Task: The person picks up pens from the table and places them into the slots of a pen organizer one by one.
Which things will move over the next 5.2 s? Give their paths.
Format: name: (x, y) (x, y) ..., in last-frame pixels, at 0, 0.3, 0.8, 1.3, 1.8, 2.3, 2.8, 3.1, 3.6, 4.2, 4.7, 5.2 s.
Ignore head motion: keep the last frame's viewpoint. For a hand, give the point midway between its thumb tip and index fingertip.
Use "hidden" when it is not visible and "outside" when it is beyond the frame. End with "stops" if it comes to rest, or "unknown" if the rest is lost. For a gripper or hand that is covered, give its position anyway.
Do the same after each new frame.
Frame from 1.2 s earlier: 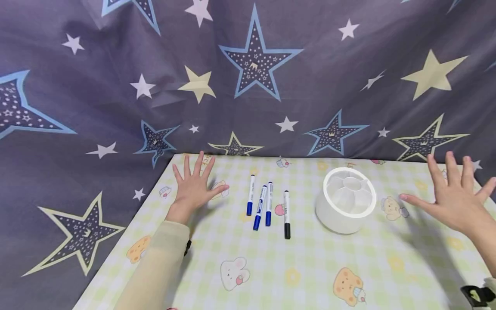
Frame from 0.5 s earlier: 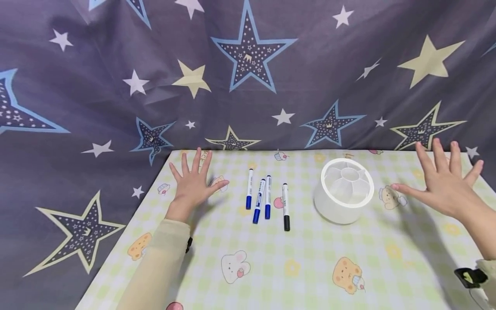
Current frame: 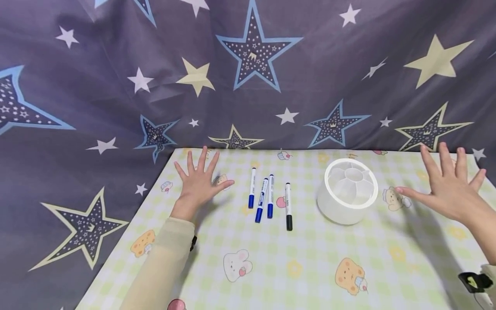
right hand: (402, 166) (403, 167) (402, 167) (396, 167) (386, 168) (372, 176) (359, 181) (356, 182) stops

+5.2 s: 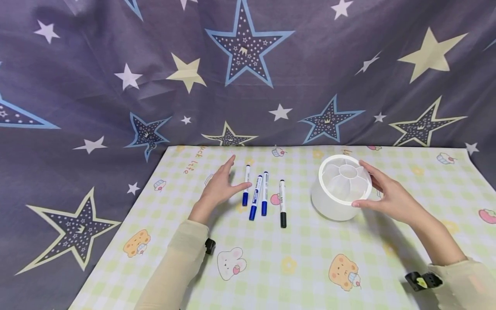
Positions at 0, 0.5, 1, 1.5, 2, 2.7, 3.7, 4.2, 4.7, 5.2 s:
blue-capped white marker: (246, 185) (246, 185) (246, 185) (246, 186) (245, 186) (241, 185) (243, 172) (245, 167) (249, 166) (255, 164)
left hand: (236, 168) (238, 173) (241, 181) (240, 184) (238, 185) (235, 184) (236, 172) (239, 170) (243, 168) (248, 167)

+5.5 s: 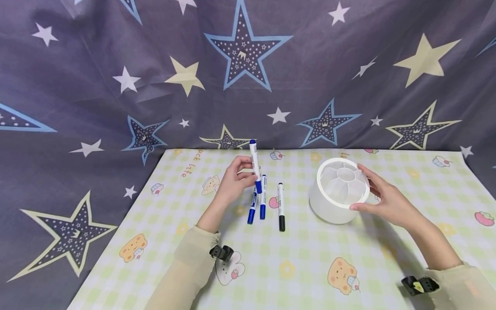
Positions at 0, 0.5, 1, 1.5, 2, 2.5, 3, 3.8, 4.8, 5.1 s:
blue-capped white marker: (256, 166) (263, 167) (273, 167) (283, 167) (293, 162) (301, 158) (306, 156) (313, 153) (319, 169) (324, 175)
left hand: (249, 170) (256, 170) (267, 170) (276, 169) (287, 164) (296, 161) (300, 158) (306, 155) (315, 164) (315, 164)

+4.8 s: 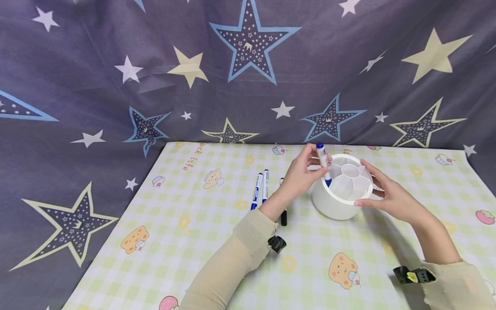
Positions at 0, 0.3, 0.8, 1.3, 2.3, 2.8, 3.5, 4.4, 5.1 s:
blue-capped white marker: (257, 195) (257, 195) (257, 195) (257, 195) (257, 195) (257, 195) (257, 195) (256, 195) (255, 184)
left hand: (320, 160) (319, 160) (310, 160) (297, 161) (266, 166) (253, 171) (249, 182) (253, 186) (248, 175)

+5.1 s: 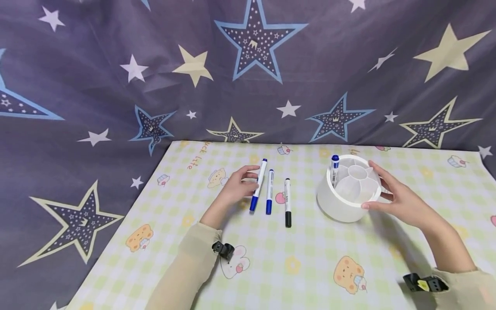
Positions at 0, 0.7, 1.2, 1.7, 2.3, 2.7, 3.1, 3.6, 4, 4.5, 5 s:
blue-capped white marker: (259, 185) (263, 175) (269, 172) (290, 170) (319, 171) (333, 171) (338, 181) (355, 192) stops
left hand: (253, 175) (256, 168) (262, 165) (283, 165) (311, 167) (324, 169) (332, 172) (306, 172) (284, 170) (271, 174) (266, 176)

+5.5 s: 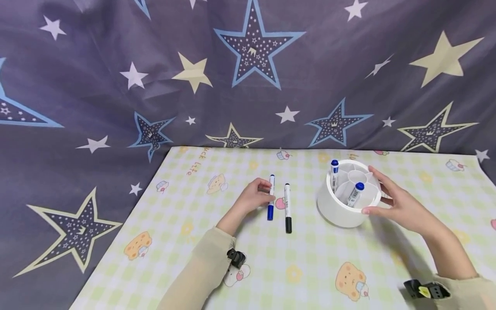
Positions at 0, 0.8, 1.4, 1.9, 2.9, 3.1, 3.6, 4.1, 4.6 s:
blue-capped white marker: (271, 197) (272, 198) (276, 187) (282, 176) (295, 163) (296, 160) (310, 151) (320, 144) (334, 150)
left hand: (267, 192) (266, 191) (269, 182) (274, 171) (287, 158) (289, 156) (301, 148) (314, 142) (328, 149)

